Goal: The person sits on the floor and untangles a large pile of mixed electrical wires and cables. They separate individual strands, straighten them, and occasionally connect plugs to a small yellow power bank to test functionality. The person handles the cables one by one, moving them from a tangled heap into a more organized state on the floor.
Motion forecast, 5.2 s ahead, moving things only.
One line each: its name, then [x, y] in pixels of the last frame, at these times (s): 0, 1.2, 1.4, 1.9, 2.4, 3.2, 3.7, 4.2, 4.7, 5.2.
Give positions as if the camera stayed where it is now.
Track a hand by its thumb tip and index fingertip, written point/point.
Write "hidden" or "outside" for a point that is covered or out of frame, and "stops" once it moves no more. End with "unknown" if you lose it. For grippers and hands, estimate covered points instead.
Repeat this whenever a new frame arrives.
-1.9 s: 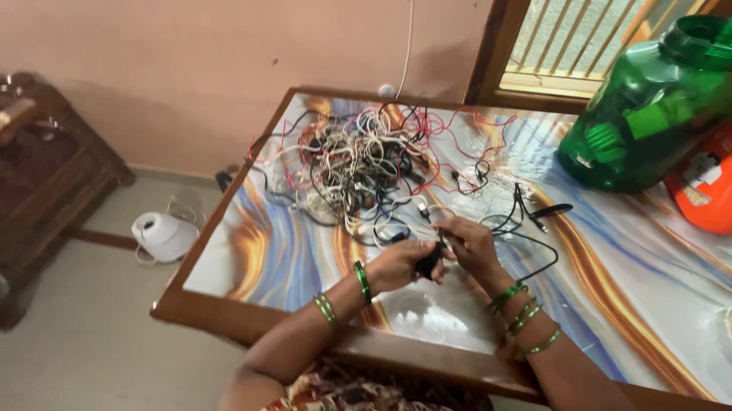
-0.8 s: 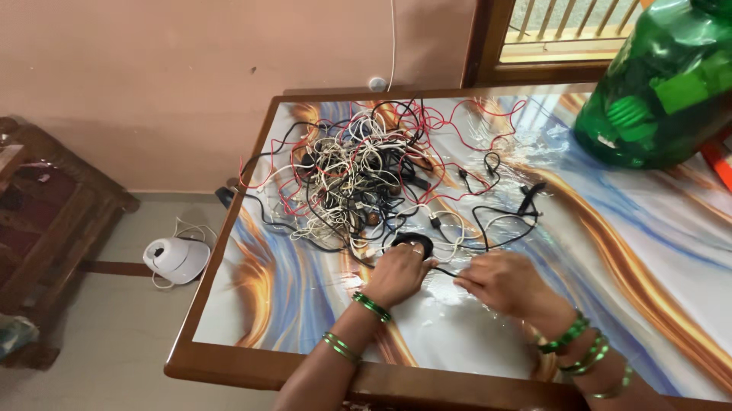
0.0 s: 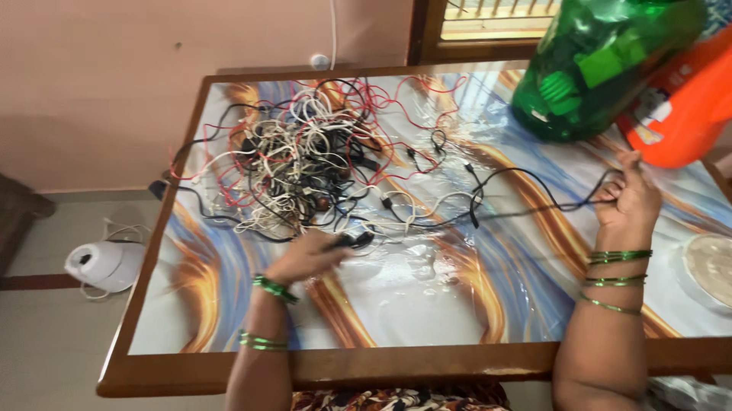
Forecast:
black cable with strap: [356, 241] [378, 255] [393, 269] [369, 241] [368, 232] [356, 220] [388, 257] [316, 213] [275, 214] [341, 230]
left hand: [349, 252]/[338, 262] [388, 256]/[382, 276] [394, 257]/[395, 285] [355, 232]/[378, 226] [384, 245]/[382, 238] [358, 226]/[372, 207] [406, 277]/[393, 271] [298, 217]/[311, 236] [249, 209]/[269, 223] [348, 235]/[351, 249]
right hand: [637, 156]/[625, 163] [424, 236]/[421, 204] [404, 255]/[397, 247] [392, 264]/[392, 262] [399, 261]/[401, 258] [402, 265]/[397, 259] [408, 255]/[407, 252] [448, 212]/[432, 211] [572, 180]/[555, 174] [547, 181]/[550, 173]

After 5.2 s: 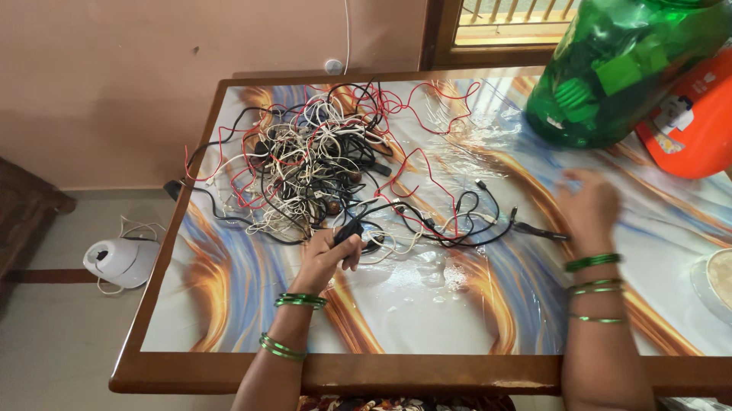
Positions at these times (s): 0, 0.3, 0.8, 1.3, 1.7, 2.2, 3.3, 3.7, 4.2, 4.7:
black cable with strap: [348, 232] [340, 228] [359, 247] [398, 290] [390, 289] [380, 274] [394, 268] [359, 226] [397, 273] [357, 226]
left hand: [355, 237]/[358, 251] [346, 229]/[349, 248] [365, 258]/[372, 262] [403, 307]/[392, 310] [397, 307]/[384, 311] [388, 287]/[375, 296] [383, 246]/[402, 273] [374, 233]/[381, 218] [405, 286]/[398, 298] [377, 238]/[382, 223]
right hand: [559, 184]/[562, 176] [439, 239]/[437, 228] [443, 233]/[447, 227] [502, 187]/[499, 180] [591, 164]/[590, 164] [580, 162]/[559, 163] [420, 240]/[407, 234] [400, 274]/[398, 267] [417, 262]/[414, 257] [404, 277]/[394, 271]

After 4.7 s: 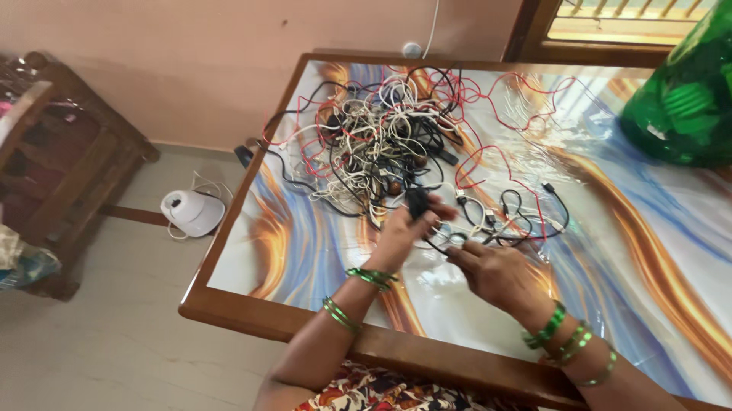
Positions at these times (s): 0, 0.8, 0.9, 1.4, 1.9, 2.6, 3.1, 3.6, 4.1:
black cable with strap: [417, 204] [454, 260] [451, 255] [450, 251] [455, 239] [452, 244] [449, 239] stops
left hand: [438, 219]/[444, 205] [463, 283]/[450, 281] [456, 273]/[448, 278] [454, 255]/[454, 251] [448, 238]/[452, 225] [451, 241]/[450, 234] [448, 240]/[444, 229] [441, 233]/[443, 224] [440, 234]/[443, 224]
right hand: [457, 263]/[448, 255] [464, 268]/[469, 247] [458, 267]/[459, 241] [459, 250]/[467, 233] [463, 242]/[475, 219] [494, 225]/[484, 220] [495, 228]/[492, 224] [457, 248]/[457, 244] [458, 251]/[460, 246]

